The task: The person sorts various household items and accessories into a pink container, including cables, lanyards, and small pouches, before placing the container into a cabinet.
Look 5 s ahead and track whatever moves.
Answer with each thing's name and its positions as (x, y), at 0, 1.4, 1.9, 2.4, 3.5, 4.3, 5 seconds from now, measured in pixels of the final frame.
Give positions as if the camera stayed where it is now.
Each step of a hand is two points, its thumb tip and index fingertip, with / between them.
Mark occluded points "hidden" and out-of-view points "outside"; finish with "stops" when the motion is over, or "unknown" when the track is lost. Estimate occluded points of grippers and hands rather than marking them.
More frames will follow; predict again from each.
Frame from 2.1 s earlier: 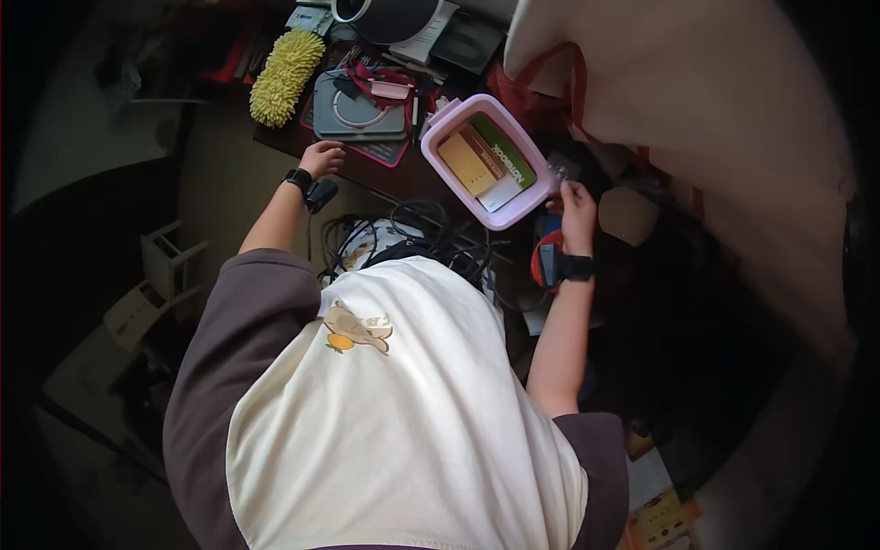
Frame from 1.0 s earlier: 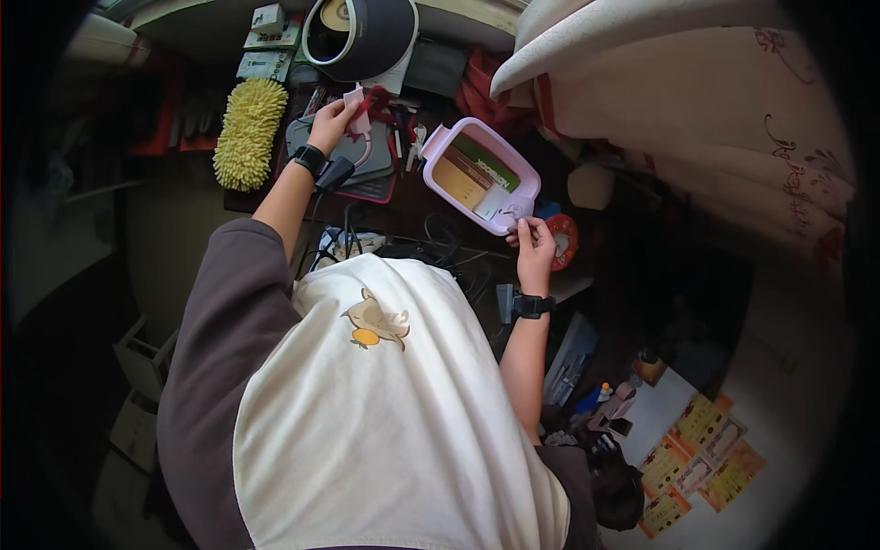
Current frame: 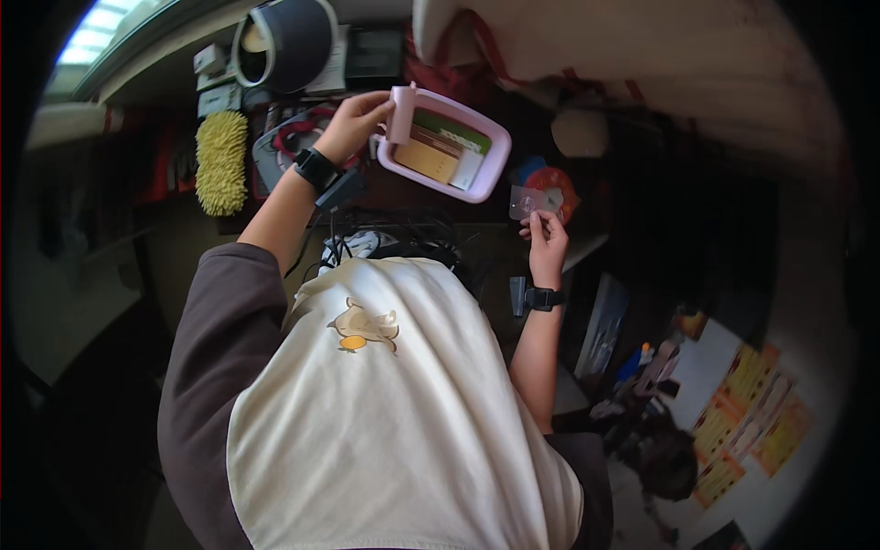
clear adhesive hook: (527, 203) (567, 218) (546, 191) (515, 197) (511, 181) (510, 186) hidden
small pink plastic case: (400, 114) (422, 125) stops
red lanyard strap: (291, 133) (291, 133) (291, 133) (325, 118) (289, 96) (286, 69) (265, 95)
gray USB cable: hidden hidden hidden (329, 107) (305, 112) (287, 78) (283, 116)
left hand: (393, 105)/(401, 100) (403, 120)/(406, 125) (384, 151)/(393, 146) (309, 141)/(307, 122) (296, 72)/(298, 70) (264, 30)/(275, 22) (263, 49)/(281, 38)
right hand: (535, 214)/(531, 216) (572, 227)/(567, 228) (555, 199)/(551, 201) (527, 201)/(526, 202) (523, 188)/(517, 186) (518, 197)/(513, 196) (492, 163)/(490, 159)

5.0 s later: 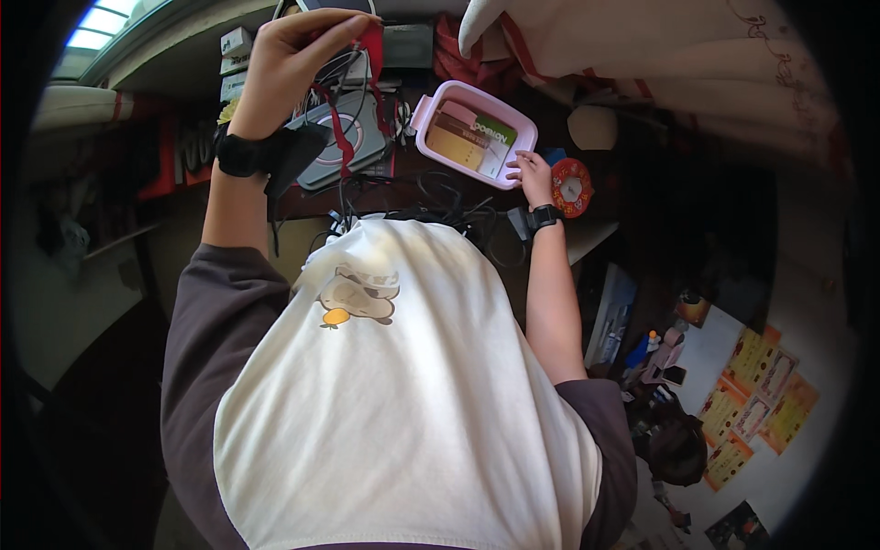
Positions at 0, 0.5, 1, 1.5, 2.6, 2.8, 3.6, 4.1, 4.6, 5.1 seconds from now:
red lanyard strap: (367, 58) (445, 53) (392, 40) (417, 105) (388, 116) (323, 87) (306, 118) (361, 149) stops
gray USB cable: (351, 91) (405, 81) (443, 67) (438, 90) (447, 86) (489, 66) (691, 350) (673, 357) (650, 315) (618, 261)
left hand: (351, 18)/(366, 12) (435, 23)/(450, 15) (349, 49)/(359, 35) (392, 124)/(411, 107) (364, 117)/(382, 104) (289, 86)/(308, 78) (258, 56)/(269, 37) (378, 64)/(382, 35) (573, 300)/(576, 282) (632, 286)/(625, 272)
right hand: (519, 156)/(515, 152) (438, 69)/(450, 23) (486, 46)/(476, 37) (480, 84)/(473, 52) (471, 90)/(465, 76) (552, 79)/(551, 66) (748, 373)/(757, 360) (717, 357)/(723, 340) (713, 365)/(737, 337) (632, 313)/(627, 304)

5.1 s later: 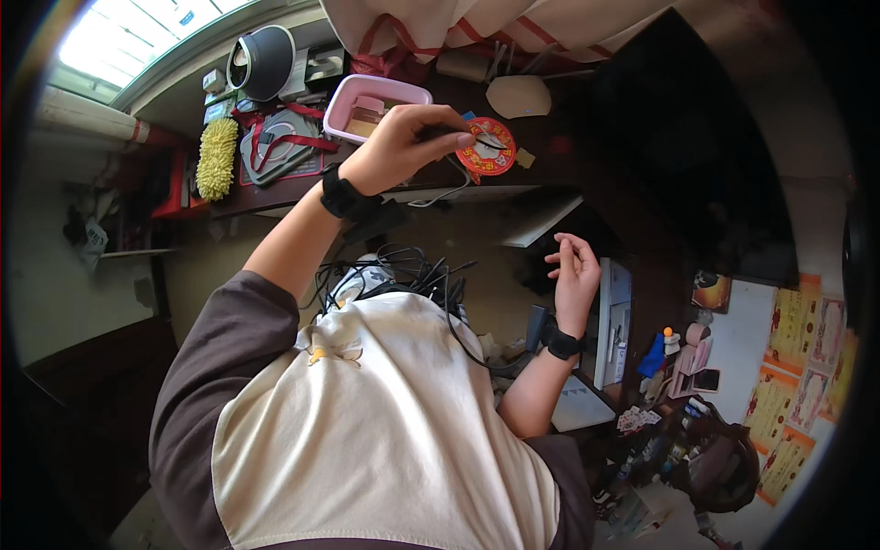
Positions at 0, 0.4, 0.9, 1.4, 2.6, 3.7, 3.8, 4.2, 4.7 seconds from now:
gray USB cable: (474, 143) (530, 141) (461, 166) (423, 187) (472, 206) (457, 206) (452, 205) (455, 179) (403, 89)
left hand: (467, 141)/(466, 138) (479, 122)/(490, 120) (401, 92)/(429, 92) (346, 69)/(358, 83) (455, 182)/(472, 179) (447, 187)/(461, 195) (440, 190)/(451, 196) (378, 151)/(383, 143) (309, 129)/(320, 129)
right hand: (568, 241)/(561, 235) (513, 189)/(568, 141) (449, 215)/(477, 146) (448, 250)/(444, 215) (446, 242)/(472, 201) (456, 224)/(469, 215) (448, 217)/(464, 214) (455, 158)/(452, 171) (408, 78)/(415, 85)

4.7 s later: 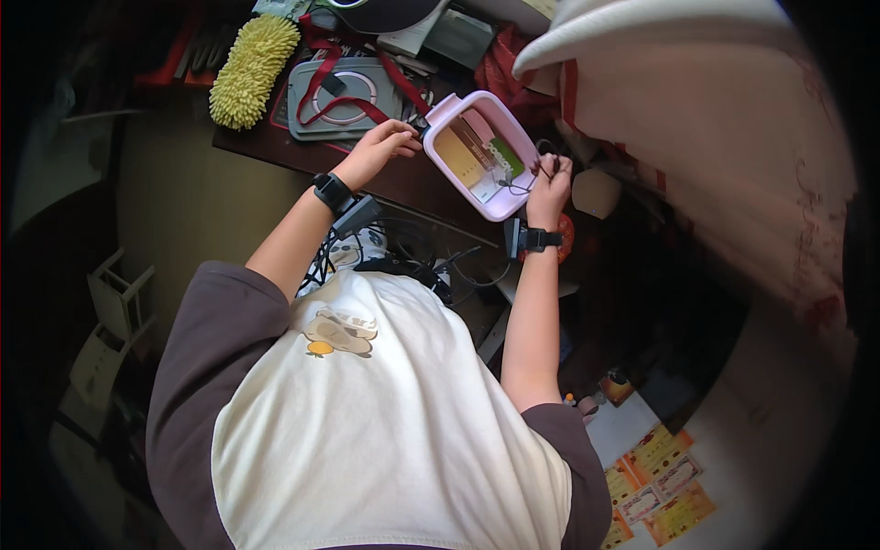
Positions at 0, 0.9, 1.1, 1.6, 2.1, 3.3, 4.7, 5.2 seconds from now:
red lanyard strap: (352, 96) (342, 78) (339, 75) (404, 30) (719, 109) (669, 330) (605, 277) (586, 221)
gray USB cable: (536, 165) (469, 157) stops
left hand: (408, 132)/(418, 134) (357, 116)/(359, 97) (349, 106)/(346, 98) outside/(432, 20) unknown
right hand: (547, 155)/(545, 161) (492, 165)/(500, 149) (522, 193)/(529, 183) (514, 172)/(528, 142) (555, 191)/(551, 170) (734, 368)/(752, 353) (587, 293)/(563, 281) (571, 220)/(563, 213)

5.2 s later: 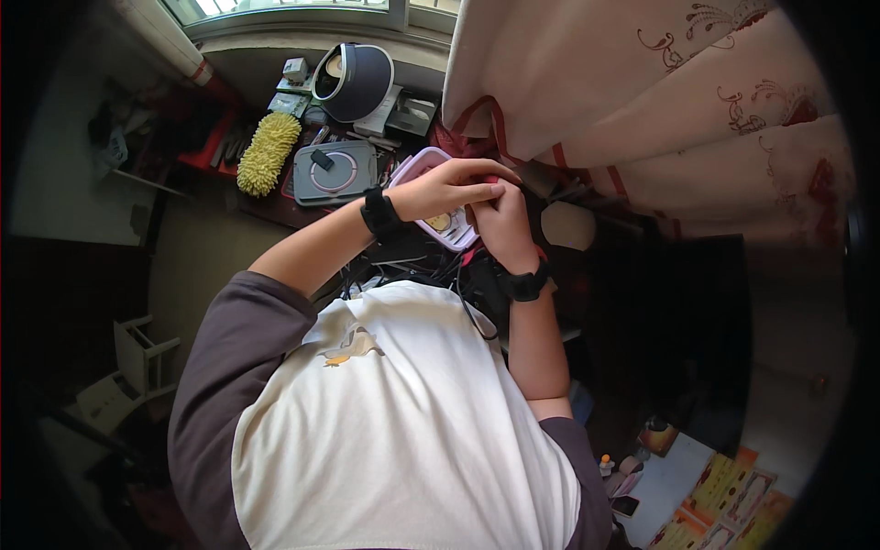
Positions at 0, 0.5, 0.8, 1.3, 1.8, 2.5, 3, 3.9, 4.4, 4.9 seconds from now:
red lanyard strap: (488, 187) (474, 233) (470, 238) (464, 189) (431, 194) stops
small black rectangular piece: (323, 159) (323, 159) (323, 159) (323, 159) (323, 159) (325, 167) (434, 174) (467, 205) stops
black-framed eyeglasses: hidden hidden hidden (385, 176) (385, 176) (385, 176) (383, 176) (379, 176) (377, 168) (449, 163)
left hand: (501, 191)/(514, 182) (459, 204)/(466, 203) (459, 223)/(466, 219) (418, 194)/(425, 187) (326, 189)/(330, 174) (324, 172)/(322, 167) (431, 172)/(435, 167) (383, 189)/(375, 182) (376, 173)/(376, 177) (423, 186)/(445, 175)
right hand: (469, 184)/(469, 189) (477, 230)/(478, 213) (472, 234)/(479, 208) (477, 196)/(475, 186) (448, 219)/(452, 210) (443, 235)/(447, 227) (472, 254)/(476, 245) (499, 269)/(498, 264) (472, 267)/(478, 261) (436, 176)/(451, 175)

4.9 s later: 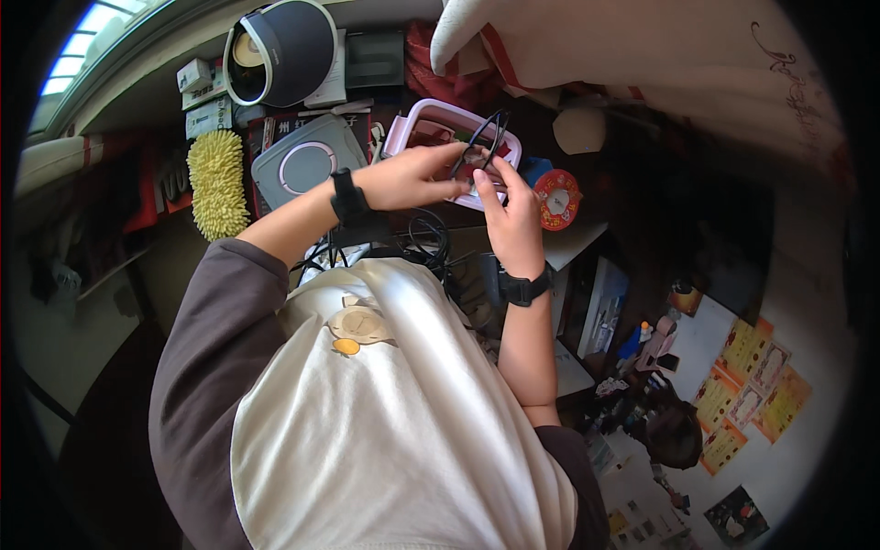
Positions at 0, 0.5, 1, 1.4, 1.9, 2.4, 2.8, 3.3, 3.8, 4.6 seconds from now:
black-framed eyeglasses: (481, 143) (489, 190) (492, 173) (445, 149) hidden hidden hidden hidden hidden hidden
white pen with dark grip: hidden hidden hidden hidden hidden (376, 150) (383, 118) (450, 153) (470, 179) (438, 159)
left hand: (465, 191)/(479, 158) (461, 231)/(483, 198) (397, 170)/(405, 160) (386, 164)/(384, 151) (378, 147)/(370, 131) (379, 133)/(375, 123) (371, 103)/(375, 96) (444, 111)/(456, 91) (475, 149)/(484, 134) (350, 151)/(352, 146)
right hand: (480, 176)/(490, 160) (501, 203)/(497, 191) (503, 183)/(501, 179) (444, 149)/(445, 140) (508, 179)/(510, 168) (515, 210)/(519, 198) (499, 183)/(501, 168) (466, 181)/(443, 186) (463, 203)/(458, 209) (459, 172)/(465, 169)

